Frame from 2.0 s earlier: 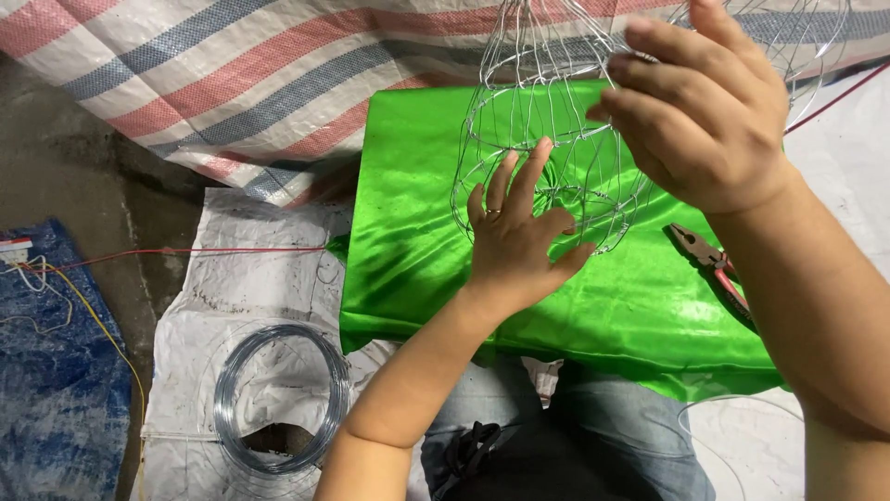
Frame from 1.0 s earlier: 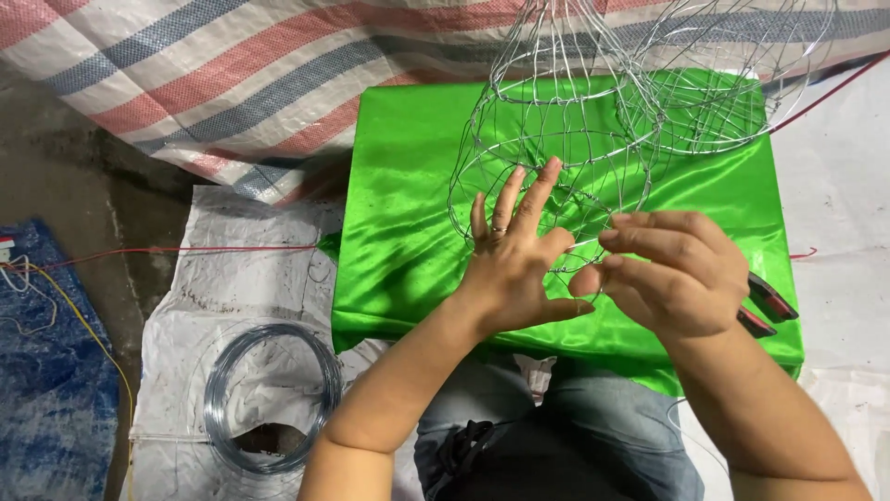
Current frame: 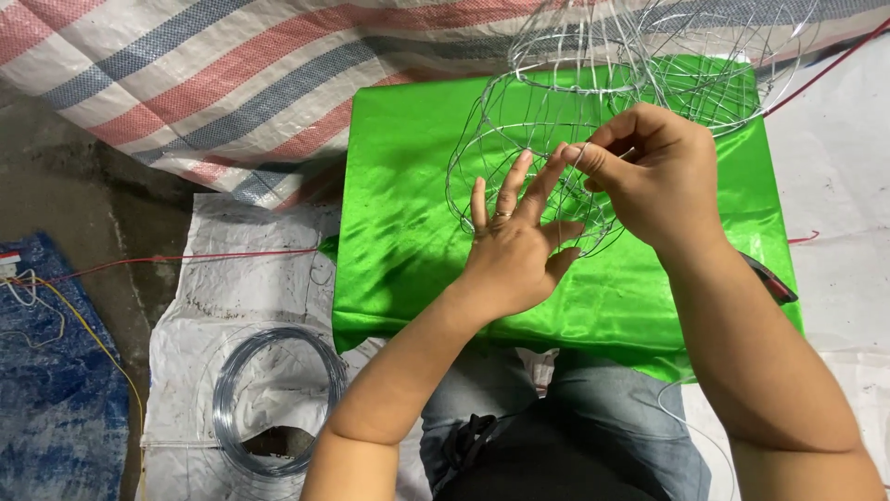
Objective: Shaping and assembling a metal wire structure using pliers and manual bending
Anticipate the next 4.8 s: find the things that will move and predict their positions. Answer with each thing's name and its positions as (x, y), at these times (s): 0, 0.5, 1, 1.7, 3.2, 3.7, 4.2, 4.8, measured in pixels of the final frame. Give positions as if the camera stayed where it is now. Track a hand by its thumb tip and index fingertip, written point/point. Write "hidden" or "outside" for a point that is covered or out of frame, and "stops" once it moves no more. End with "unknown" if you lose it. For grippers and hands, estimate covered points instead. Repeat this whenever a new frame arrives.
cone-topped silver wire cage: (559, 118) (545, 111) (547, 112) (545, 104) (537, 108) (557, 135) (555, 147) (536, 129)
left hand: (573, 254)/(573, 237) (556, 221)/(550, 225) (568, 230)/(549, 227) (557, 177)/(531, 194) (567, 229)/(549, 212) (575, 261)/(556, 266) (569, 277)/(555, 267) (544, 233)/(526, 247)
right hand: (569, 150)/(595, 155) (575, 237)/(580, 230) (560, 263)/(560, 274) (556, 418)/(563, 425) (598, 40)/(576, 59) (595, 70)/(579, 84) (612, 118)/(604, 121) (613, 110)/(611, 114)

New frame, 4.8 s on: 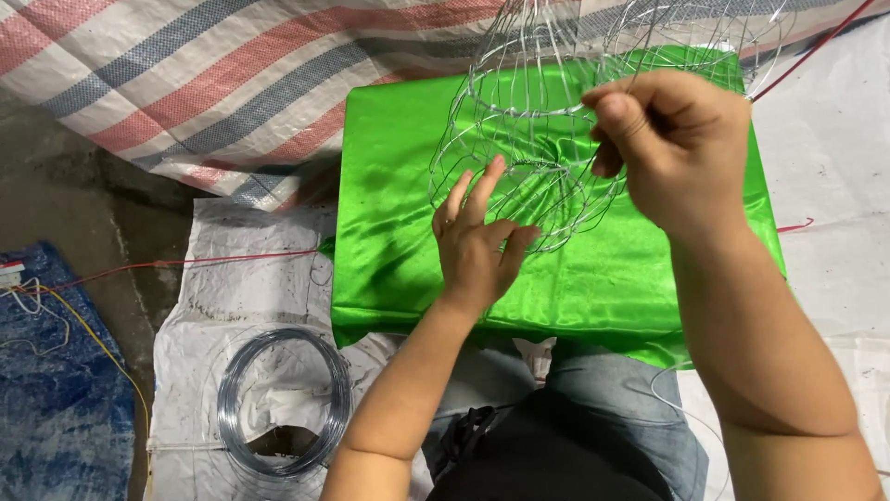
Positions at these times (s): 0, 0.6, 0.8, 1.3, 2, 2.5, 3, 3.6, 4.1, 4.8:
cone-topped silver wire cage: (526, 122) (532, 119) (536, 119) (535, 117) (526, 124) (533, 128) (532, 119) (527, 108) (538, 106) (537, 97)
left hand: (536, 223)/(520, 239) (549, 231)/(527, 233) (541, 232)/(525, 232) (546, 227)/(545, 219) (550, 236)/(549, 220) (558, 248)/(560, 211) (566, 245)/(555, 232) (551, 223)/(536, 224) (542, 198)/(535, 201) (547, 177)/(530, 194)
right hand: (598, 99)/(596, 103) (572, 34)/(578, 53) (579, 43)/(582, 60) (589, 100)/(602, 76) (564, 104)/(563, 59) (570, 99)/(570, 63) (578, 75)/(578, 39) (569, 95)/(560, 46) (541, 255)/(531, 251) (540, 228)/(531, 229)

